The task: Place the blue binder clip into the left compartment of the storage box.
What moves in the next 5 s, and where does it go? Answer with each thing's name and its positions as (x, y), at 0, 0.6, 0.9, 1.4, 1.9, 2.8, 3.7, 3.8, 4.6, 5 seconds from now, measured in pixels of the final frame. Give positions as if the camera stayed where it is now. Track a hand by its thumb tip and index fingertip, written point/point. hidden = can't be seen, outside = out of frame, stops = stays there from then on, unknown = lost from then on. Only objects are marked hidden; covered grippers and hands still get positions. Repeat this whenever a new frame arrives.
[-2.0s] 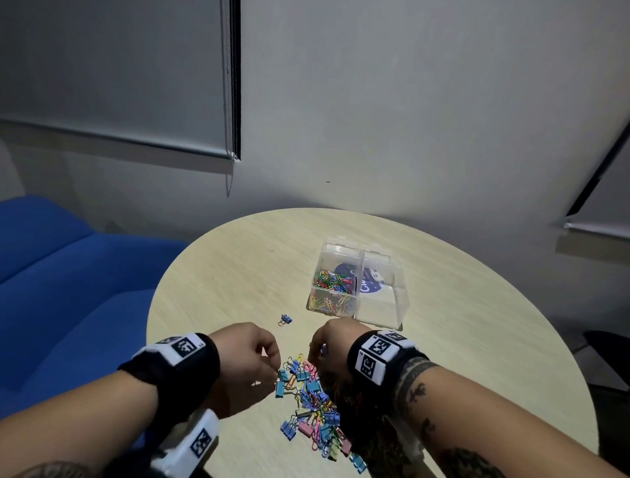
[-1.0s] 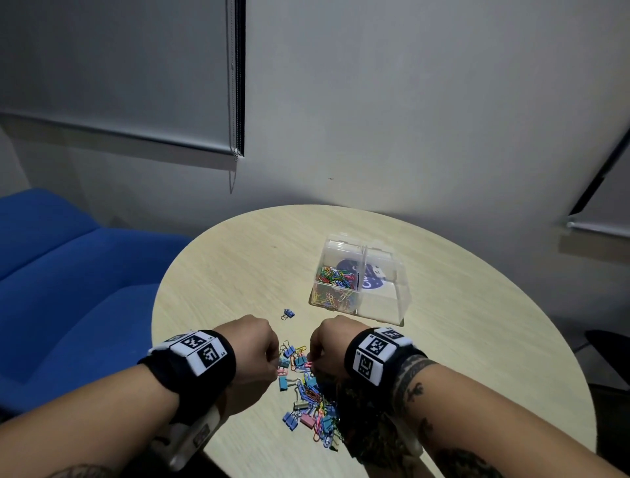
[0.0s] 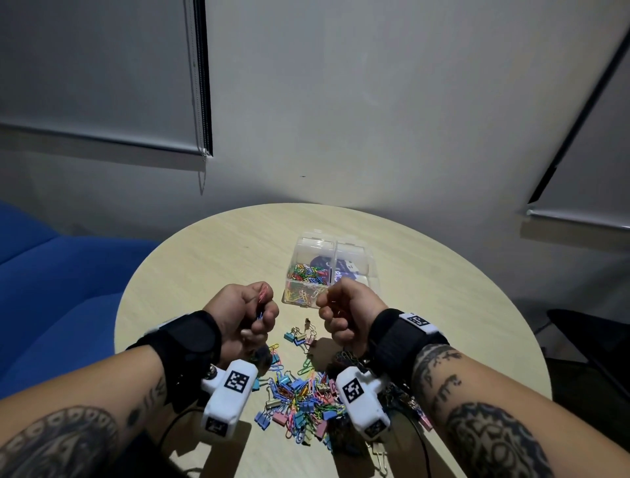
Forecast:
small bunch of colored paper clips: hidden hidden hidden hidden (338, 287) (326, 252) hidden hidden hidden hidden
left hand: (249, 320)/(257, 304) (286, 307)/(274, 317) (285, 346)/(272, 340) (280, 326)/(268, 336) (279, 282)/(287, 282) (295, 257)/(303, 265) (276, 319)/(279, 314) (271, 354)/(277, 340) (230, 330)/(227, 332) (260, 351)/(260, 345)
right hand: (329, 296)/(324, 305) (298, 343)/(301, 344) (312, 365)/(303, 359) (324, 323)/(328, 333) (341, 287)/(341, 286) (324, 251)/(319, 249) (302, 325)/(300, 319) (298, 362)/(295, 352) (302, 360)/(319, 359) (291, 358)/(300, 356)

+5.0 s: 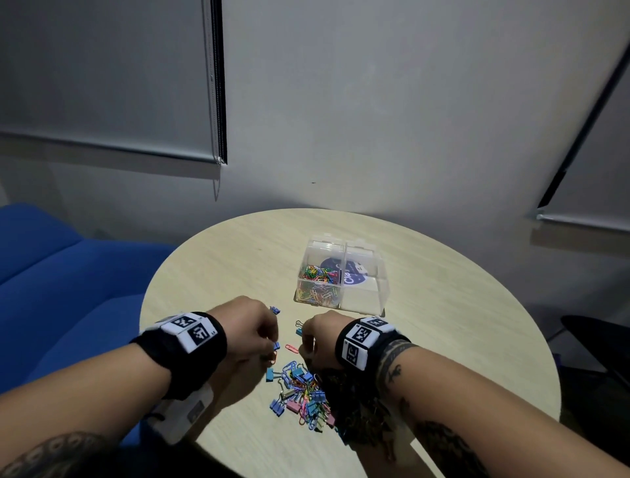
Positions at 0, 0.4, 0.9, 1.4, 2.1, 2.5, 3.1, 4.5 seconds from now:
left hand: (274, 344)/(274, 339) (293, 372)/(289, 364) (298, 368)/(293, 363) (285, 338)/(288, 334) (279, 359)/(282, 354) (281, 363)/(274, 349) (282, 332)/(297, 342) (305, 258)/(303, 257)
right hand: (303, 353)/(311, 351) (308, 375)/(312, 361) (326, 326)/(329, 326) (317, 320)/(321, 331) (298, 351)/(303, 347) (324, 307)/(330, 316) (350, 314)/(341, 321) (330, 261)/(327, 257)

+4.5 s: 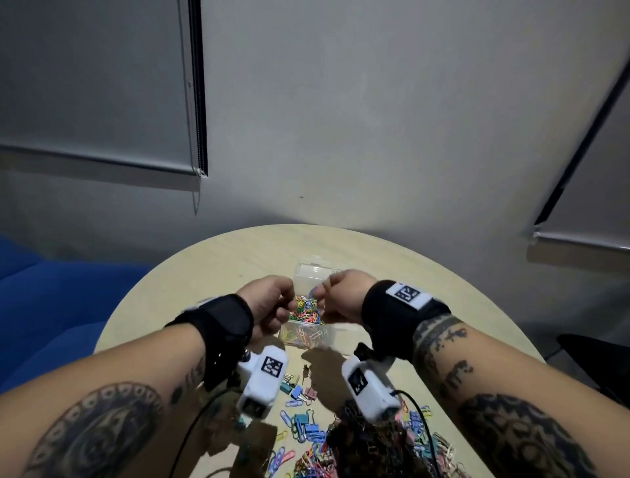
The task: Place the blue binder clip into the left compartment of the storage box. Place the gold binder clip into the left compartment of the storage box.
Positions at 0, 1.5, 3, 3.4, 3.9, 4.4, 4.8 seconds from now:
left hand: (290, 299)/(288, 300) (283, 422)/(293, 407) (264, 393)/(264, 404) (283, 435)/(275, 421) (270, 386)/(264, 397) (261, 393)/(268, 400) (270, 388)/(275, 398)
right hand: (320, 303)/(316, 299) (309, 426)/(309, 415) (281, 421)/(292, 418) (306, 407)/(310, 395) (293, 434)/(294, 423) (294, 434)/(309, 427) (287, 449)/(282, 445)

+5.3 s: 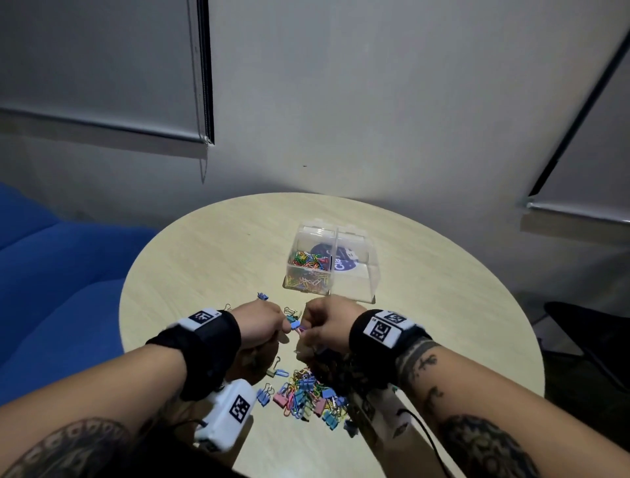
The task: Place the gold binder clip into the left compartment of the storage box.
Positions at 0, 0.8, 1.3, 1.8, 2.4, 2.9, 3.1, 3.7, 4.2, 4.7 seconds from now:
left hand: (285, 325)/(288, 333) (301, 374)/(300, 366) (304, 329)/(297, 337) (290, 270)/(289, 273) (310, 236)/(311, 236) (310, 234)/(314, 233) (302, 240)/(301, 245) (284, 377)/(281, 366) (287, 363)/(282, 365) (295, 336)/(300, 326)
right hand: (302, 338)/(308, 333) (342, 302)/(351, 324) (328, 297)/(339, 323) (317, 292)/(312, 293) (320, 252)/(318, 252) (328, 248)/(311, 245) (319, 273)/(312, 270) (297, 354)/(314, 348) (318, 332)/(314, 323) (336, 333)/(330, 340)

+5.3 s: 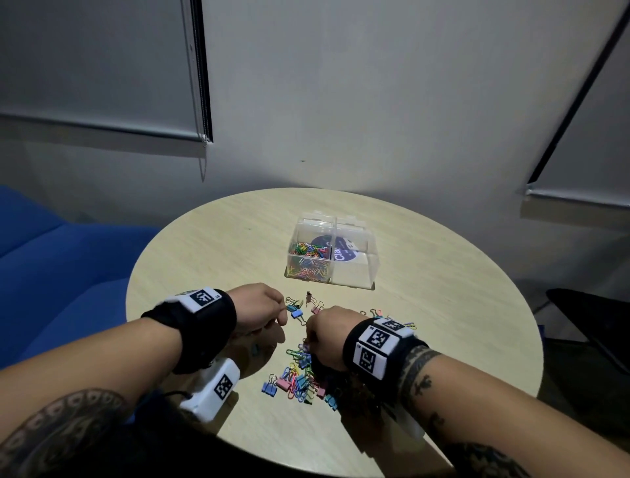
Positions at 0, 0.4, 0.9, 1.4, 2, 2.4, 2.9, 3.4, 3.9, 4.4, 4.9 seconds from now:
bunch of paper clips with a pink one: hidden hidden (365, 325) (365, 313) (349, 307) (334, 306) hidden hidden hidden hidden hidden
blue paper clips: hidden hidden hidden hidden (268, 316) (268, 316) (280, 310) (291, 304) (304, 297) hidden hidden
left hand: (272, 309)/(283, 325) (304, 357)/(308, 348) (301, 354)/(311, 354) (312, 332)/(300, 334) (273, 292)/(270, 303) (251, 292)/(243, 299) (272, 316)/(269, 315) (288, 284)/(283, 290) (312, 279)/(319, 283) (309, 256)/(313, 258) (299, 222)/(308, 221)
right hand: (310, 343)/(313, 340) (339, 311)/(339, 322) (367, 317)/(352, 312) (368, 311)/(357, 305) (345, 306)/(339, 300) (326, 286)/(326, 299) (301, 343)/(312, 337) (310, 332)/(318, 332) (317, 283)/(325, 292) (329, 255)/(331, 258) (322, 229)/(318, 226)

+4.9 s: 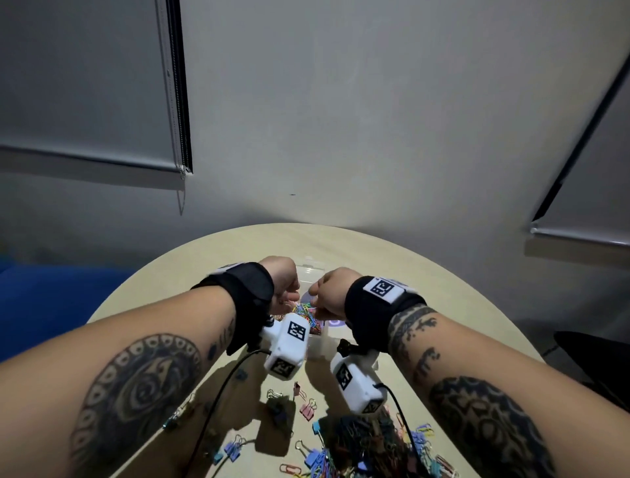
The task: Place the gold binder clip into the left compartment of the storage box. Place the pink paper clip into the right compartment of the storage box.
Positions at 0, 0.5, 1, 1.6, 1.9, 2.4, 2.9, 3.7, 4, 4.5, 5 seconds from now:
clear plastic storage box: (323, 309) (320, 307) (329, 323) (329, 351) stops
left hand: (285, 288)/(296, 286) (293, 299)/(300, 302) (286, 356)/(300, 348) (270, 411)/(280, 402) outside outside (256, 450)/(243, 453) (242, 430)/(233, 428) outside/(265, 475) outside outside
right hand: (314, 298)/(308, 294) (320, 316)/(305, 311) (325, 364)/(304, 346) (354, 437)/(342, 422) outside outside outside (296, 429)/(301, 427) outside outside outside

